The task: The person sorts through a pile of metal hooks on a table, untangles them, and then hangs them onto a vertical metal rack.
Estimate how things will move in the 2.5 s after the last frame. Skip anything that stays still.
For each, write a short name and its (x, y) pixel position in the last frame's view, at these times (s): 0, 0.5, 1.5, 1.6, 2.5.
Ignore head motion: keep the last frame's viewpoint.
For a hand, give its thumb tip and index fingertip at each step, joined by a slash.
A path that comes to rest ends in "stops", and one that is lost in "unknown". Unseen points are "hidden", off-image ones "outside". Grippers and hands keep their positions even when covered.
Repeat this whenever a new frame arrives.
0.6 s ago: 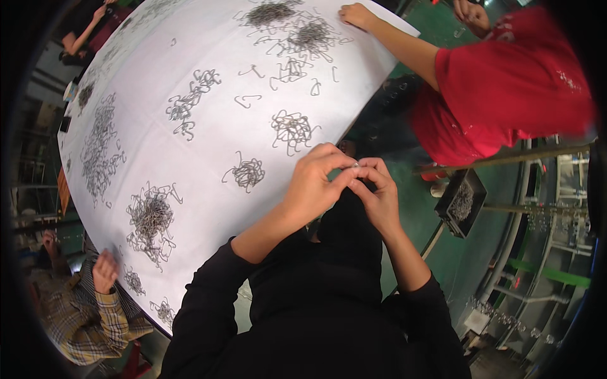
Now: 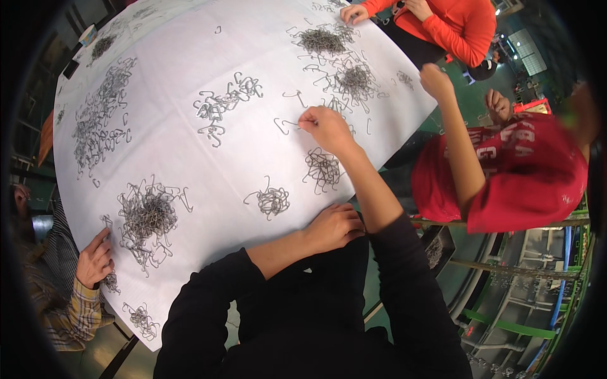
single metal hook: (292, 123) (296, 145) stops
single metal hook: (301, 99) (299, 99) (377, 228) (374, 228) (370, 227)
right hand: (302, 126)/(304, 124) (306, 109)/(309, 109) (379, 222)/(377, 222) (375, 225)/(373, 226) (366, 226)/(368, 225)

